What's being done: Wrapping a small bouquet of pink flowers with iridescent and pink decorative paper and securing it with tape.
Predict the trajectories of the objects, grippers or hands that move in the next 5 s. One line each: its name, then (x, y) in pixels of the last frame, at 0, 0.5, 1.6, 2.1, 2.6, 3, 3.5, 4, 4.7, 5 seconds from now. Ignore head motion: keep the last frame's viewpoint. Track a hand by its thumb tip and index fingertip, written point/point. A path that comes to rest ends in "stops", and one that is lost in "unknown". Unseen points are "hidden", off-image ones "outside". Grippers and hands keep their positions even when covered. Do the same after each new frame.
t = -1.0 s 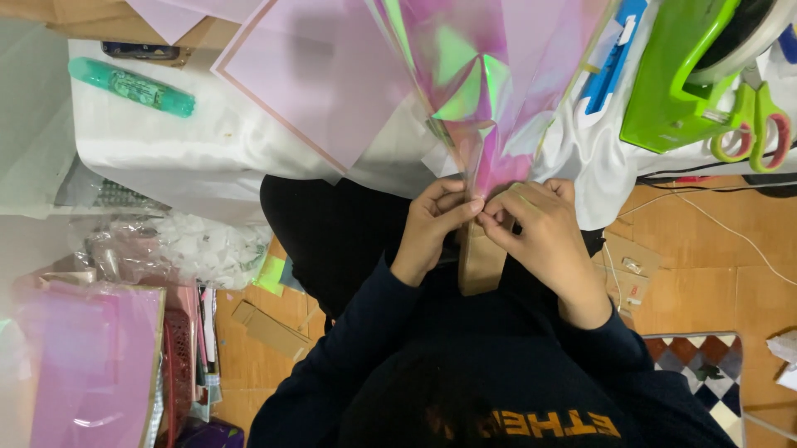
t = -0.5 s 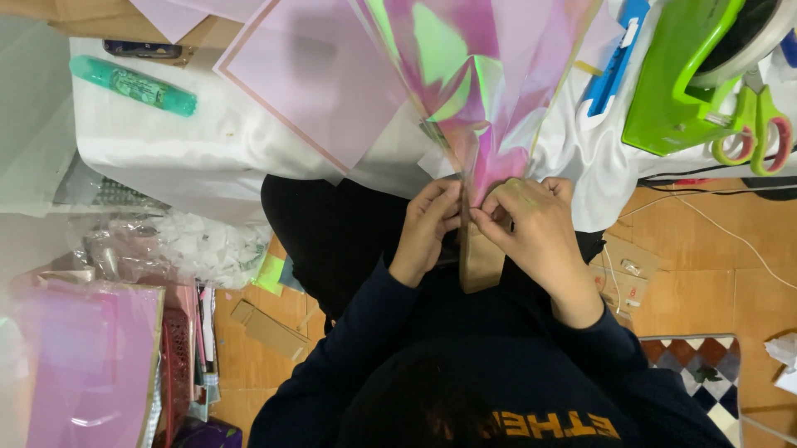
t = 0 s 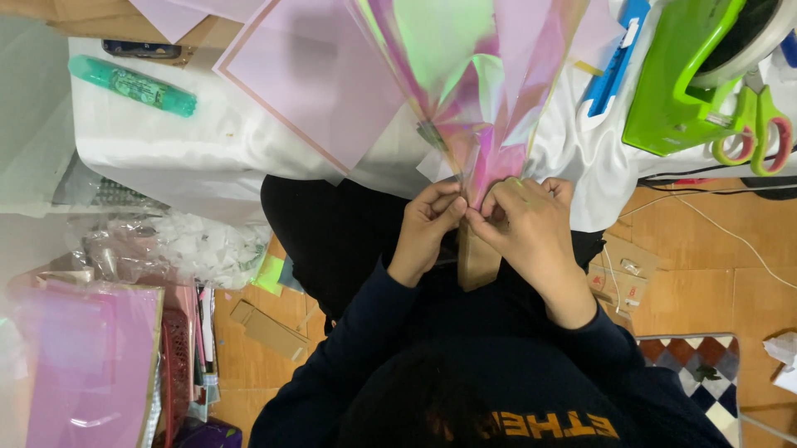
bouquet wrapped in iridescent pink paper with cardboard stem: (483, 118) (488, 118) (490, 122) (493, 123) (491, 122) (513, 127) (517, 127) (516, 127) (506, 122) (505, 122)
left hand: (465, 198)/(464, 187) (462, 199)/(463, 184) (464, 199)/(463, 182) (455, 186)/(468, 174) (482, 206)/(480, 188) (494, 217)/(494, 205) (493, 220)/(494, 206) (494, 218)/(494, 204) (494, 212)/(493, 202) (494, 211)/(492, 199)
right hand: (467, 209)/(490, 215) (471, 208)/(509, 215) (484, 213)/(537, 216) (505, 210)/(518, 180) (705, 154)/(700, 163) (748, 117)/(777, 111) (724, 100)/(711, 115) (737, 95)/(722, 116) (721, 149)/(726, 155) (695, 154)/(684, 179)

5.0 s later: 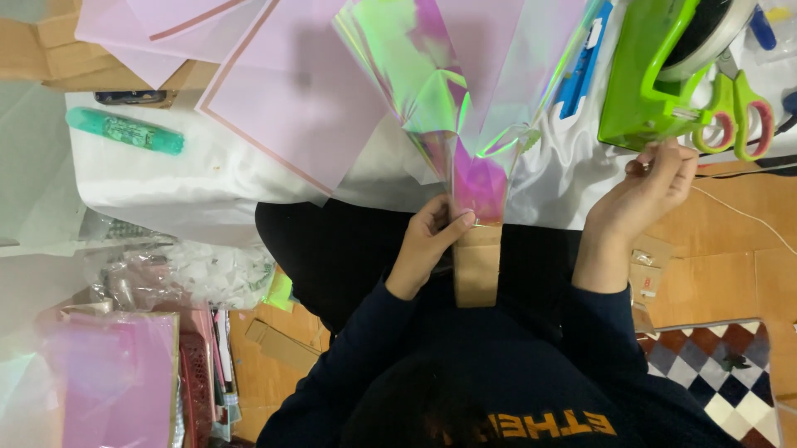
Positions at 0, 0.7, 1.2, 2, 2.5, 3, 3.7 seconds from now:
bouquet wrapped in iridescent pink paper with cardboard stem: (476, 129) (470, 131) (476, 135) (475, 131) (475, 131) (470, 130) (458, 132)
left hand: (472, 218)/(472, 205) (469, 208)/(467, 192) (475, 214)/(471, 197) (477, 218)/(470, 198) (476, 217)/(469, 198) (473, 219)/(466, 198) (462, 217)/(459, 195)
right hand: (669, 144)/(661, 169) (524, 202)/(526, 209) (485, 227)/(497, 233) (484, 227)/(502, 236) (477, 227)/(498, 231) (474, 226)/(504, 227) (518, 208)/(543, 213)

